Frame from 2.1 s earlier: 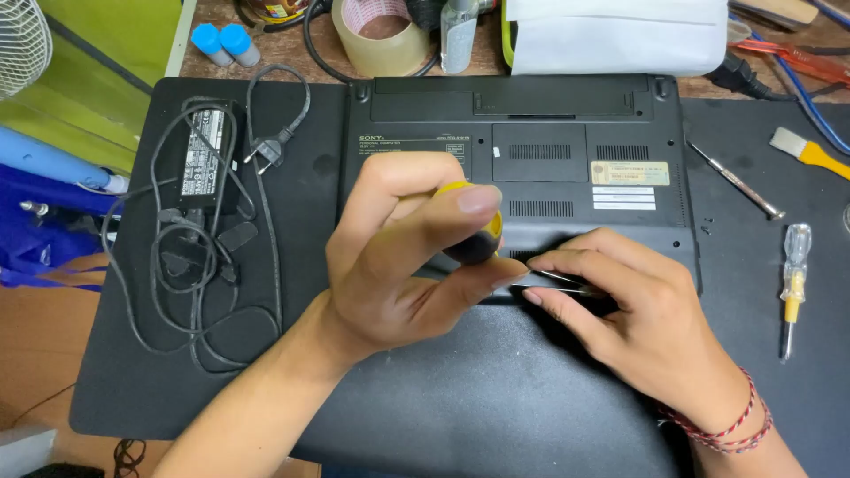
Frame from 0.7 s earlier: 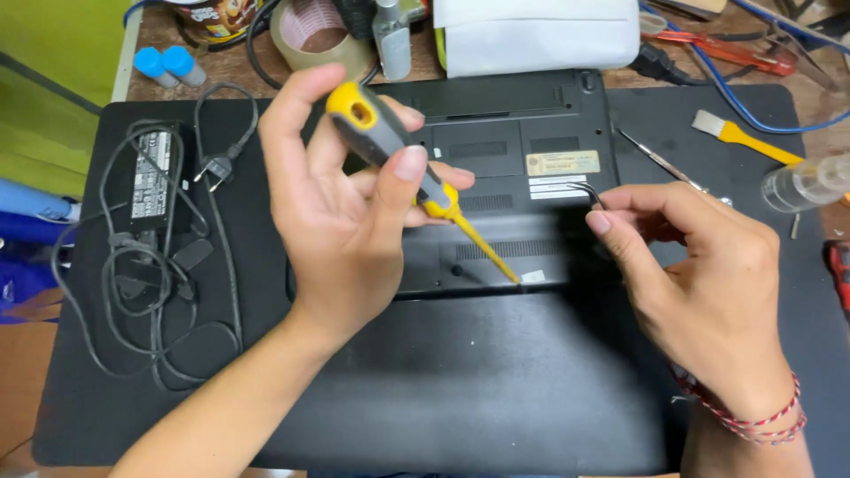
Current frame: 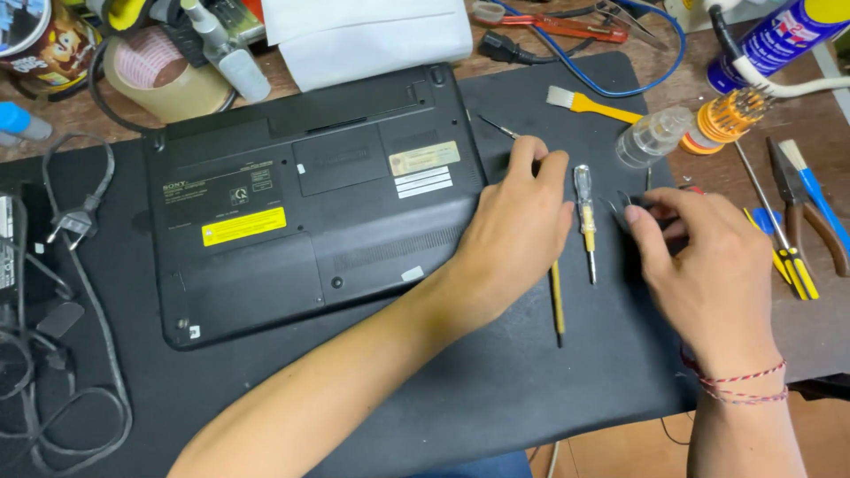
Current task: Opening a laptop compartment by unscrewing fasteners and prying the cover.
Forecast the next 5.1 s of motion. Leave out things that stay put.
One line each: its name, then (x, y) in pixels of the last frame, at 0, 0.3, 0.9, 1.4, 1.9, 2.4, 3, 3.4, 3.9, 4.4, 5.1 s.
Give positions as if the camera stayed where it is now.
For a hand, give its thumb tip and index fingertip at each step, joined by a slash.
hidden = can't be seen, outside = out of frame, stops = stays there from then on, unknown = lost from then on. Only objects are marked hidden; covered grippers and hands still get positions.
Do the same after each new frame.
yellow and grey screwdriver: (551, 252) (561, 248) (495, 208) stops
curved metal tweezers: (624, 219) (578, 256) stops
orange screwdriver bit holder: (721, 122) (721, 122) (732, 118) (701, 147) (405, 264) (381, 282) (391, 288) (391, 291) (391, 290) (408, 284) (404, 285)
left hand: (567, 206)/(558, 180) (566, 198)/(560, 183) (694, 191)/(693, 137) (653, 227)/(661, 122) (418, 277)/(424, 223) (395, 295)/(401, 239) (402, 301)/(413, 248) (398, 300)/(417, 248) (401, 301)/(416, 253) stops
right hand: (635, 213)/(643, 206) (770, 131)/(765, 120) (695, 153)/(760, 52) (664, 197)/(772, 81) (441, 304)/(424, 265) (444, 306)/(381, 278) (434, 305)/(386, 298) (413, 315)/(407, 299) (449, 323)/(396, 293) (451, 333)/(434, 295) (416, 335)/(412, 281)

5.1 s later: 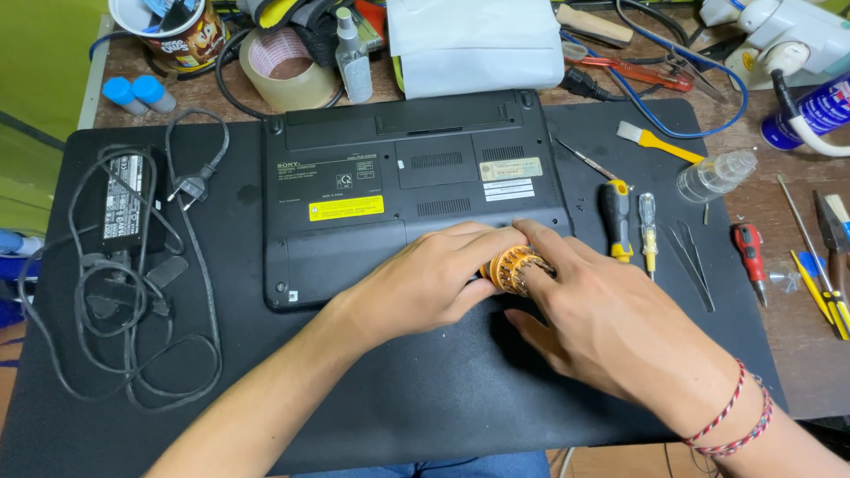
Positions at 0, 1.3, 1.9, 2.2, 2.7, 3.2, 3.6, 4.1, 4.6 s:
orange screwdriver bit holder: (514, 270) (502, 261) (491, 248) stops
small round metal magnet: hidden hidden hidden hidden (516, 252) (515, 239) (513, 236) stops
left hand: (502, 286)/(523, 250) (498, 285)/(505, 257) (490, 275)/(503, 231) (489, 273)/(501, 227) (496, 275)/(503, 231) (495, 271)/(497, 222) (494, 272)/(494, 227) (491, 270)/(493, 220) (501, 277)/(500, 214)
right hand: (512, 318)/(514, 270) (517, 307)/(526, 278) (517, 268)/(515, 253) (517, 273)/(518, 257) (520, 264)/(519, 253) (518, 242)/(515, 236) (515, 239)/(516, 238) (520, 241)/(511, 230) (518, 246)/(508, 238)

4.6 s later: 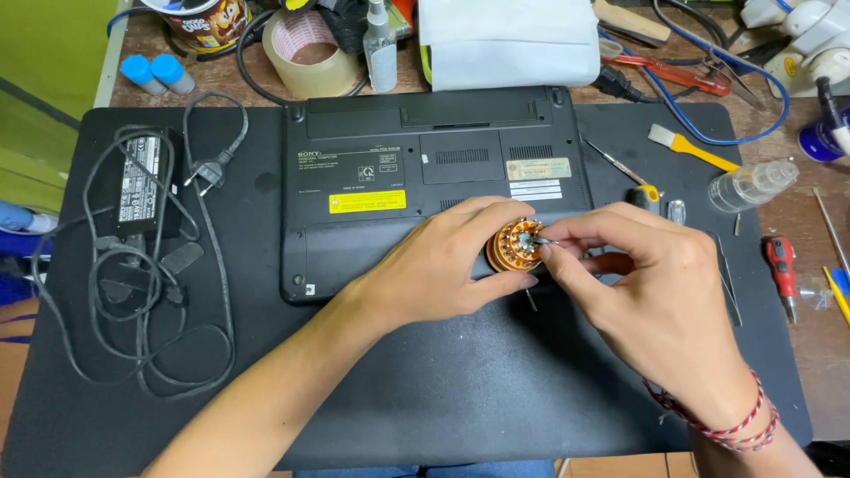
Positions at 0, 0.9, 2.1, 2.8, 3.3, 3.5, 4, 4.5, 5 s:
orange screwdriver bit holder: (517, 246) (514, 247) (514, 250) (519, 244) (601, 220) (651, 194) (688, 142) (679, 148) (674, 152)
small round metal magnet: (542, 240) (544, 239) (566, 226) (569, 223) (690, 196) (756, 185) (790, 149) (763, 157) (757, 159)
silver screwdriver bit: hidden hidden (549, 239) (550, 233) (661, 198) (725, 183) (764, 142) (746, 145) (727, 152)
left hand: (529, 281)/(531, 215) (534, 247)/(536, 224) (534, 248)/(532, 243) (542, 268)/(543, 205) (633, 249)/(641, 188) (683, 225)/(696, 168) (716, 165)/(727, 123) (688, 174)/(730, 109) (710, 156)/(698, 163)
right hand: (552, 251)/(541, 242) (550, 250)/(547, 239) (573, 239)/(573, 224) (578, 234)/(574, 222) (697, 207)/(698, 200) (762, 191)/(759, 190) (790, 151)/(797, 153) (758, 160)/(768, 161) (753, 163)/(763, 164)

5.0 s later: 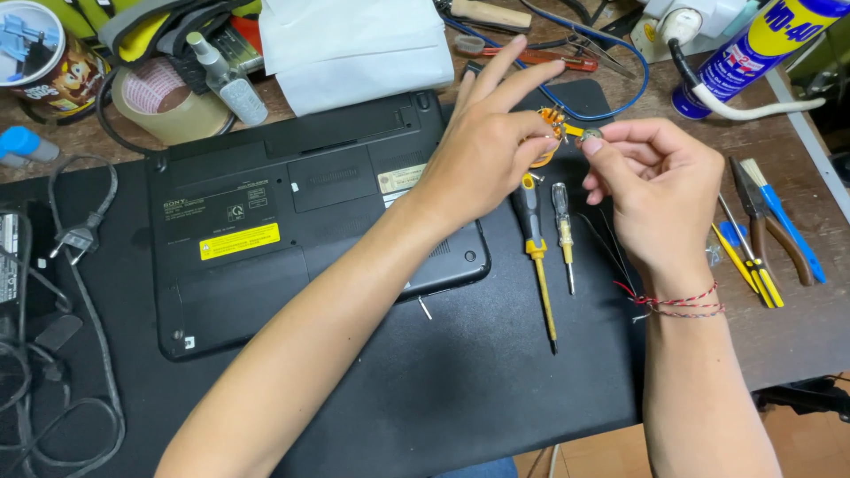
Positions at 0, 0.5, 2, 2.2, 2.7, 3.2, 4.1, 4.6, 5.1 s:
small round metal magnet: (591, 135) (530, 175) (505, 205) (501, 205) (501, 205) (516, 185) (521, 179) (505, 187) (280, 280)
silver screwdriver bit: (425, 308) (425, 308) hidden (351, 330) hidden hidden (499, 139) stops
silver screwdriver bit: (566, 133) hidden (498, 138) stops
left hand: (554, 139)/(548, 146) (515, 136)/(517, 137) (313, 337)/(318, 359) (316, 338)/(327, 354) (311, 341)/(336, 368) (419, 269)/(422, 259) (461, 114)/(469, 107) (318, 202)/(321, 190) (247, 303)/(239, 264)
right hand: (588, 140)/(598, 139) (532, 183)/(535, 178) (511, 207)/(518, 202) (506, 209)/(512, 204) (507, 207)/(515, 205) (521, 188)/(529, 186) (527, 186)/(529, 184) (511, 192)/(514, 179) (286, 284)/(282, 280)

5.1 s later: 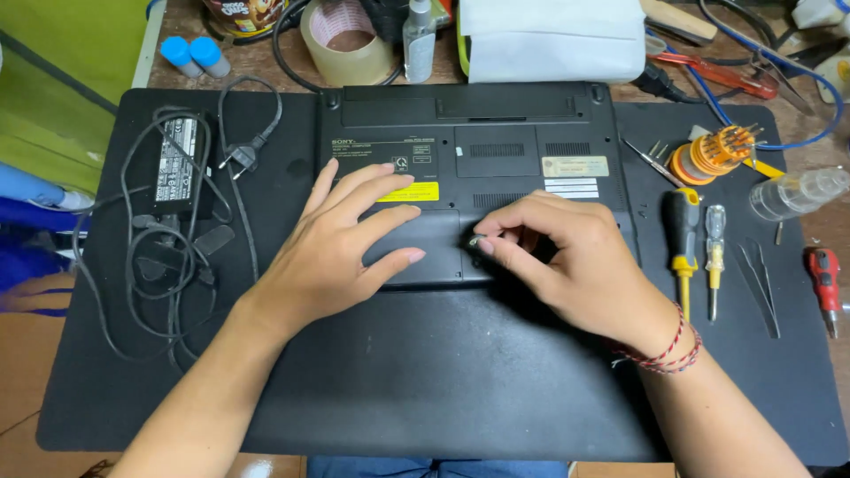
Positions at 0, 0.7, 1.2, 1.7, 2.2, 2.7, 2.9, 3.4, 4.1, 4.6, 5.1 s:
small round metal magnet: (477, 242) (449, 263) stops
right hand: (483, 247)/(477, 242) (458, 264)/(445, 258) (455, 269)/(446, 263) (456, 268)/(451, 263) (457, 266)/(449, 262) (455, 267)/(450, 262) stops

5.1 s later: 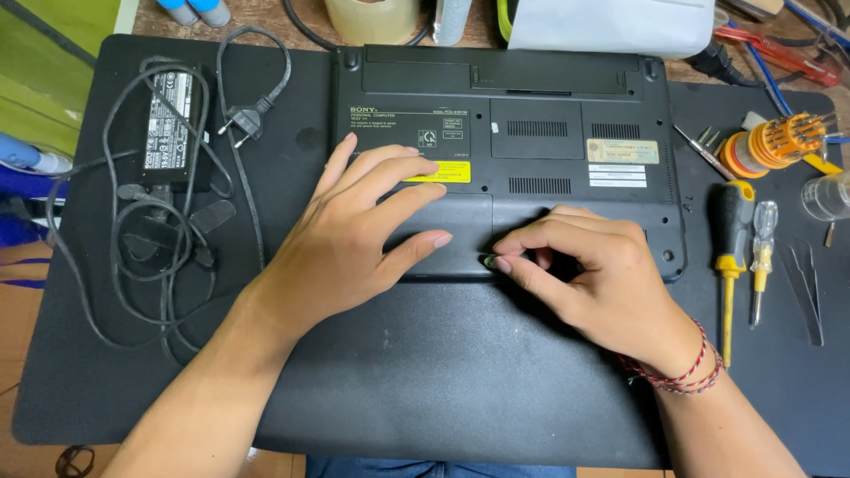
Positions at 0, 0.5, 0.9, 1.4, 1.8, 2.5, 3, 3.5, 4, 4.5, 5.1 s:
small round metal magnet: (490, 262) (493, 260) (488, 263) (489, 262) (488, 263) (665, 204) (821, 207) outside (794, 190) (758, 187) (758, 187)
left hand: (444, 237)/(440, 197) (442, 240)/(443, 199) (443, 239)/(441, 199) (444, 240)/(441, 200) (444, 240)/(440, 200) (482, 249)/(483, 227) (720, 237)/(734, 210) (714, 222)/(720, 184) (707, 225)/(710, 187) (697, 220)/(702, 184) (469, 156)/(439, 175)
right hand: (501, 262)/(496, 259) (505, 261)/(499, 258) (500, 265)/(495, 262) (501, 263)/(495, 259) (501, 264)/(496, 262) (685, 201)/(701, 189) outside outside (835, 187)/(837, 173) (849, 188)/(849, 176) (739, 224)/(773, 226)

